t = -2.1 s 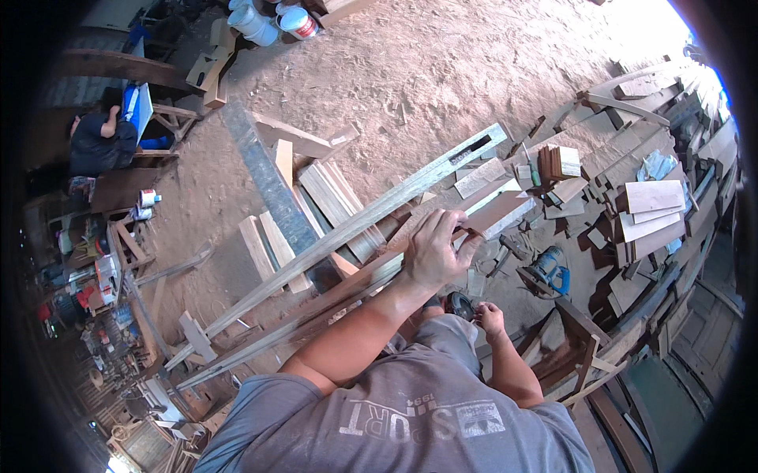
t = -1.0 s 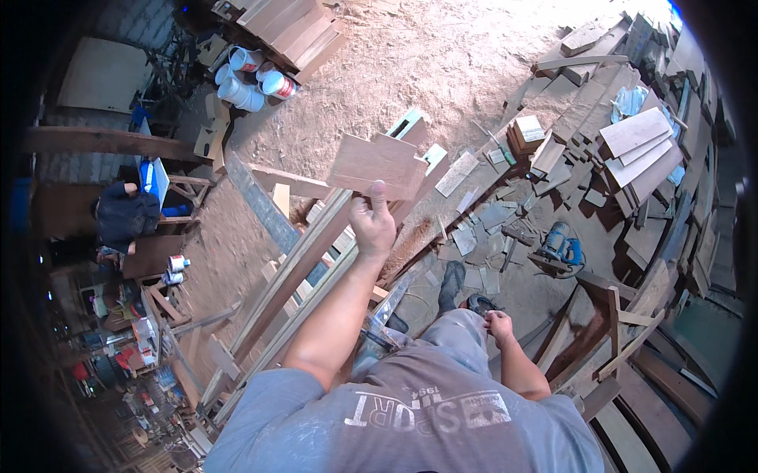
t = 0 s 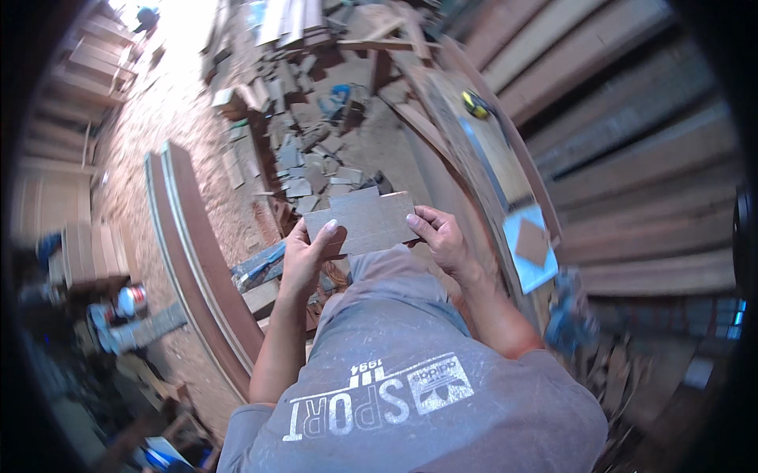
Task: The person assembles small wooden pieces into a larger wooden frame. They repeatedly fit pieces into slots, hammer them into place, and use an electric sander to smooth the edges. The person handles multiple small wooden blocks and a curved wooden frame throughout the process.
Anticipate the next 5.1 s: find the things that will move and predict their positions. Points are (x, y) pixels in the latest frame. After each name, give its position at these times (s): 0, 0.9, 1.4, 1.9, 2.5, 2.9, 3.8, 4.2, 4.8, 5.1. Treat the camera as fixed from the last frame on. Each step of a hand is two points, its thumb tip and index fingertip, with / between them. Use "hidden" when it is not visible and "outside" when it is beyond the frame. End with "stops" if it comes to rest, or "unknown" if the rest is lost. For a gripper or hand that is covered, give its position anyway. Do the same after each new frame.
small notched wooden board: (360, 222) (495, 314) (519, 321) (514, 320) (519, 318) (516, 317) stops
blue electric hand planer: (571, 312) (589, 332) (578, 379) (583, 354) (580, 369) (586, 351) (585, 357) (589, 347) (584, 357) (589, 341)
left hand: (329, 221)/(329, 217) (479, 312)/(477, 308) (513, 313)/(502, 314) (514, 314)/(497, 318) (515, 310)/(500, 311) (514, 311)/(500, 312) (508, 315)/(496, 316) stops
right hand: (409, 215)/(398, 216) (556, 329)/(568, 318) (565, 376)/(556, 377) (570, 338)/(557, 346) (571, 368)/(561, 371) (572, 330)/(559, 339) (567, 346)/(558, 351) (579, 324)/(566, 327) (567, 345)/(558, 350) (578, 309)/(565, 317)

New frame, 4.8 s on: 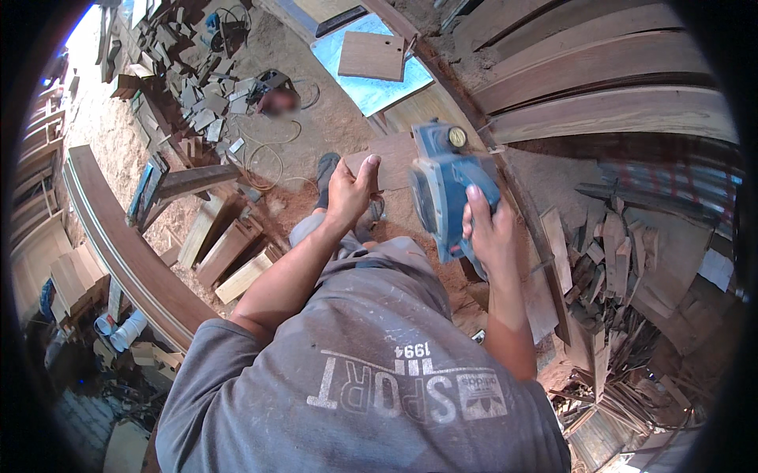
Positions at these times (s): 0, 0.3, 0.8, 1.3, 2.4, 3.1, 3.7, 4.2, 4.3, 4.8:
small notched wooden board: (392, 162) (389, 164) (299, 182) (201, 171) (94, 179) (66, 178) (72, 169) (75, 162) stops
blue electric hand planer: (452, 189) (445, 145) (474, 146) (463, 129) hidden hidden hidden hidden hidden hidden
left hand: (374, 157)/(369, 163) (374, 159)/(366, 165) (282, 187)/(279, 181) (183, 180)/(183, 171) (88, 183)/(96, 179) (67, 173)/(70, 175) (75, 165)/(74, 173) stops
right hand: (471, 187)/(467, 200) (468, 121)/(457, 141) (420, 158)/(453, 138) (424, 158)/(454, 132) (100, 157)/(104, 149) (134, 104)/(141, 96) (91, 127)/(92, 125) (71, 154)/(72, 157) stops

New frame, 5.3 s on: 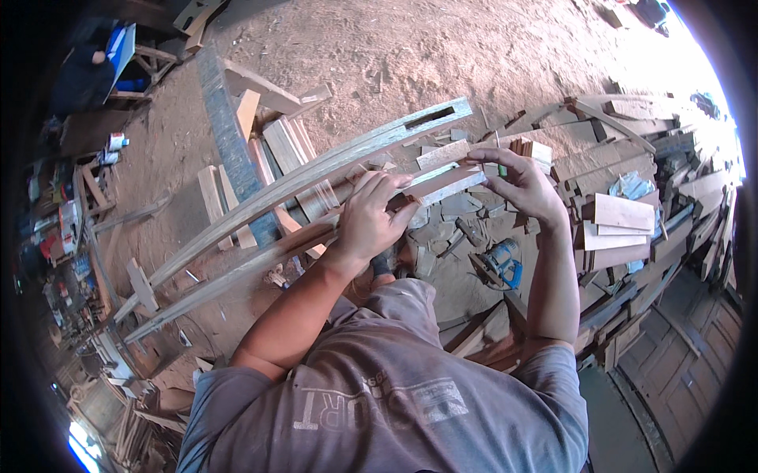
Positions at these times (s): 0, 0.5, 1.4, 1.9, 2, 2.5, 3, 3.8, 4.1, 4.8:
small notched wooden board: (444, 187) (448, 193) (446, 192) (448, 189) (450, 187) (455, 190) (471, 164) (470, 99) (470, 102) (458, 112)
left hand: (414, 203)/(411, 182) (412, 209)/(415, 184) (408, 207)/(409, 187) (419, 209)/(415, 185) (420, 209)/(417, 184) (419, 212)/(420, 186) (447, 173)/(448, 174) (389, 128)/(397, 101) (394, 130)/(402, 108) (429, 133)/(417, 116)
right hand: (482, 181)/(472, 158) (471, 186)/(467, 162) (474, 174)/(468, 164) (478, 171)/(469, 164) (479, 171)/(470, 163) (486, 178)/(470, 166) (517, 157)/(529, 124) (487, 107)/(480, 102) (491, 107)/(485, 100) (478, 113)/(470, 97)

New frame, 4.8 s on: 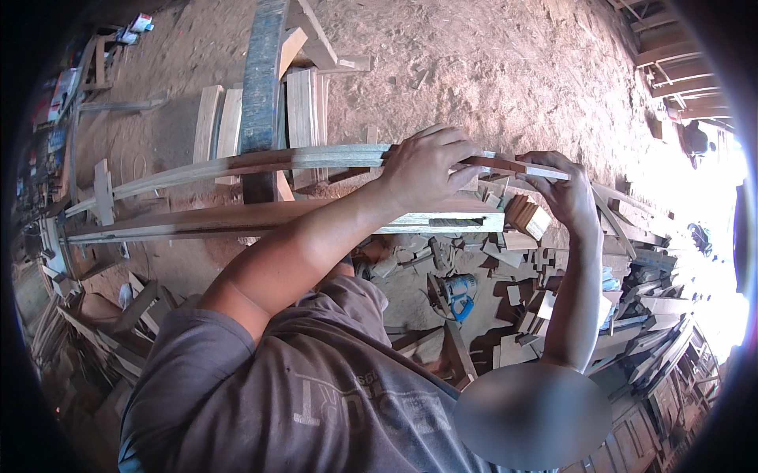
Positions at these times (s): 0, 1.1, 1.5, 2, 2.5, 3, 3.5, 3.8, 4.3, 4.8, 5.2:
small notched wooden board: (512, 167) (503, 179) (495, 185) (478, 177) (482, 184) (479, 174) (480, 176) (485, 182) (486, 179) (485, 173) (498, 163)
left hand: (476, 173)/(474, 151) (453, 174)/(468, 157) (450, 179)/(465, 154) (454, 175)/(462, 153) (454, 179)/(461, 151) (464, 169)/(457, 152) (468, 172)/(460, 153) (466, 180)/(463, 150) (467, 177)/(465, 152) (459, 173)/(462, 152) (461, 173)/(460, 149)
right hand: (526, 175)/(526, 157) (518, 179)/(522, 163) (510, 194)/(532, 157) (511, 199)/(512, 191) (512, 206)/(510, 198) (511, 199)/(505, 191) (510, 200)/(505, 192) (510, 203)/(506, 195) (508, 196)/(501, 190) (517, 192)/(515, 184) (540, 174)/(521, 155)

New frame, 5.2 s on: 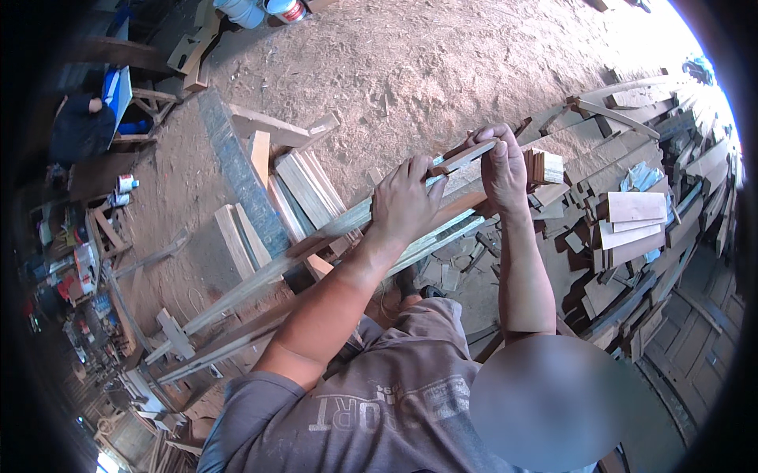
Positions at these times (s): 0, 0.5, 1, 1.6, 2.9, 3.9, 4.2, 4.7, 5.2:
small notched wooden board: (464, 156) (459, 151) (452, 147) (544, 261) (371, 438) (346, 450) stops
left hand: (443, 182)/(429, 164) (444, 177)/(425, 160) (443, 177)/(421, 150) (437, 168)/(424, 137) (376, 439)/(382, 429) (350, 448)/(351, 440) stops
right hand: (500, 144)/(479, 137) (492, 134)/(474, 132) (476, 127)/(468, 130) (636, 235)/(582, 203) (361, 462)/(372, 460) outside outside outside outside

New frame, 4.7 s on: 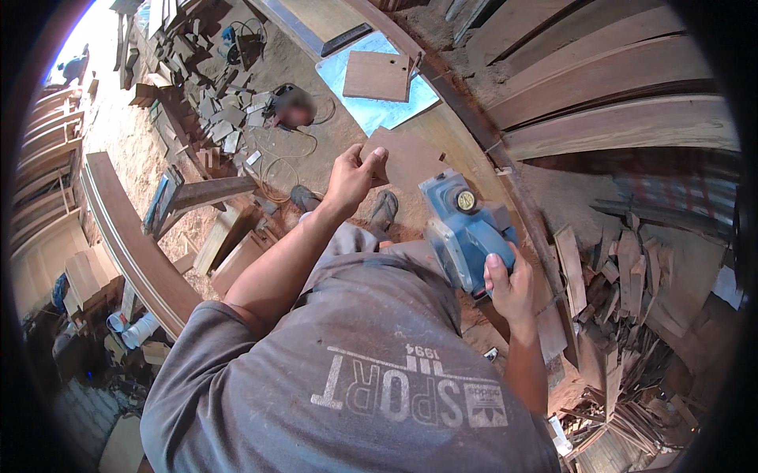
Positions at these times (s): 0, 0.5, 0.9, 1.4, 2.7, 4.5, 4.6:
small notched wooden board: (406, 163) (397, 159) (405, 162) (398, 162) (383, 186) (82, 238) (80, 236)
blue electric hand planer: (469, 232) (452, 204) (475, 221) (445, 191) (465, 183) hidden hidden
left hand: (385, 150)/(382, 155) (385, 149)/(384, 152) (385, 149)/(380, 162) (384, 150)/(383, 160) (347, 166)/(351, 177) (79, 240)/(82, 239) (77, 238)/(81, 236)
right hand: (489, 253)/(489, 259) (473, 205)/(475, 212) (503, 227)/(501, 236) (470, 188)/(471, 196) (512, 163)/(487, 185) (234, 116)/(241, 110) (228, 112)/(236, 106)

